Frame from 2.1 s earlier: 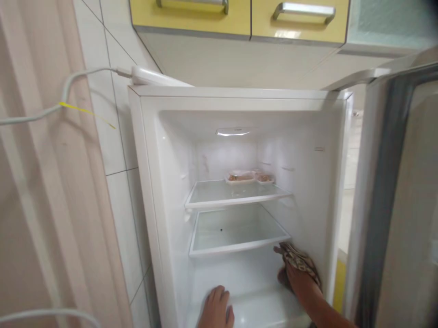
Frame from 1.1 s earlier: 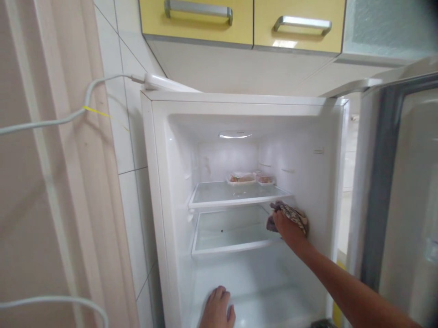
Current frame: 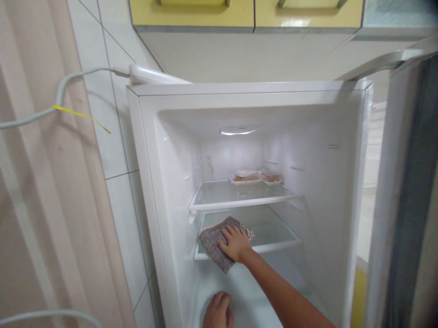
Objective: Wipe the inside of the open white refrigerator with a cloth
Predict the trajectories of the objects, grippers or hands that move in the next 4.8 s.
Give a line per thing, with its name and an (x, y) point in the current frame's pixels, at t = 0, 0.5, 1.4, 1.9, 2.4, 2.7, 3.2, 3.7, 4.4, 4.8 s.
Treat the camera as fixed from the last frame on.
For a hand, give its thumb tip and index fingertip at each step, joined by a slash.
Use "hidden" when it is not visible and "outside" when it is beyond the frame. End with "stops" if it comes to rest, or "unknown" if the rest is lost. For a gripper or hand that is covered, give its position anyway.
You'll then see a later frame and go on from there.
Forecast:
gray-brown patterned cloth: (225, 241) (267, 234) (217, 229) (224, 218) (226, 222) (227, 225) (221, 230) (275, 230) (216, 240) (214, 231)
left hand: (224, 313)/(233, 300) (211, 282)/(219, 263) (218, 273)/(216, 253) (217, 270)/(217, 251) (217, 272)/(217, 250) (216, 277)/(218, 251) (209, 279)/(216, 256) (207, 281)/(218, 274) (206, 269)/(200, 253) (215, 269)/(206, 250)
right hand: (218, 242)/(221, 230) (269, 232)/(269, 225) (204, 237)/(203, 228) (213, 220)/(216, 213) unknown

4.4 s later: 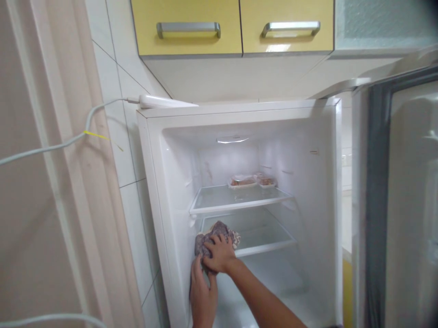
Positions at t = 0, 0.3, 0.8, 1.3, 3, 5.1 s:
gray-brown patterned cloth: (216, 242) (214, 235) (228, 221) (263, 223) (197, 238) (201, 214)
left hand: (207, 270)/(201, 255) (216, 270)/(206, 252) (211, 275)/(214, 253) (209, 279)/(213, 254) (221, 260)/(227, 244) (206, 223)/(209, 213)
right hand: (203, 258)/(204, 246) (203, 246)/(203, 234) (219, 225)/(221, 218) (259, 227)/(259, 220) (202, 219)/(192, 229) (259, 249)/(252, 240)

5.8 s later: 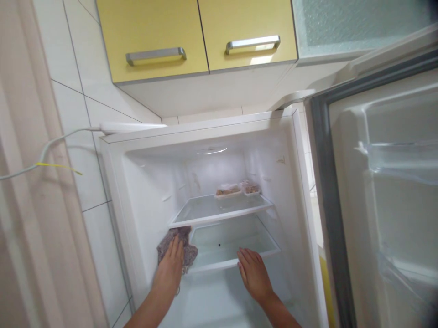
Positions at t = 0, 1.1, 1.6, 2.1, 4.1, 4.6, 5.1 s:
gray-brown patterned cloth: (176, 250) hidden (193, 215) (179, 240) (198, 242) (208, 222) (216, 208)
right hand: (242, 263)/(236, 254) (246, 266)/(238, 256) (248, 268)/(239, 256) (247, 267)/(239, 256) (264, 267)/(255, 255) stops

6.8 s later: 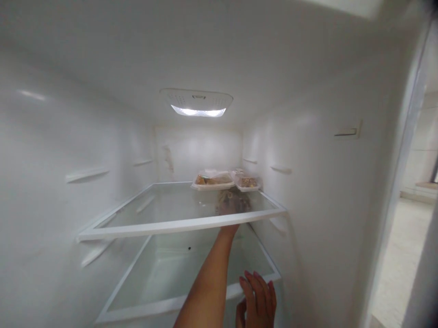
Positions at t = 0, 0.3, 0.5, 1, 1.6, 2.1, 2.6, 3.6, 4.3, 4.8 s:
gray-brown patterned cloth: hidden (245, 216) (255, 232) (277, 249) (257, 223) (247, 205) (252, 212) (265, 233) (247, 208) (269, 242)
right hand: (250, 301)/(239, 282) (250, 303)/(239, 281) (251, 308)/(239, 281) (256, 285)/(252, 255) (250, 226)/(246, 216) (241, 206)/(238, 197) unknown

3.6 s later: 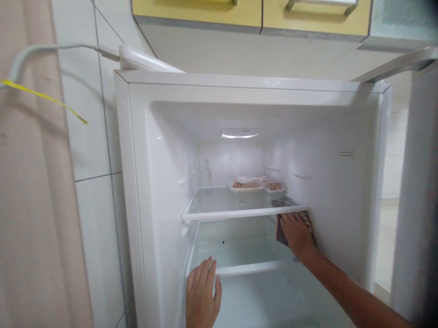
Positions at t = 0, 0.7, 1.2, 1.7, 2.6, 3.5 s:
gray-brown patterned cloth: (292, 225) (272, 207) (296, 231) (320, 230) (261, 206) (292, 221)
left hand: (214, 280)/(217, 262) (208, 281)/(215, 265) (206, 284)/(213, 262) (203, 291)/(213, 263) (204, 301)/(212, 265) (202, 299)/(213, 265)
right hand: (287, 225)/(279, 218) (267, 206)/(261, 200) (291, 233)/(278, 222) (320, 238)/(305, 229) (250, 204)/(255, 200) (292, 222)/(295, 211)

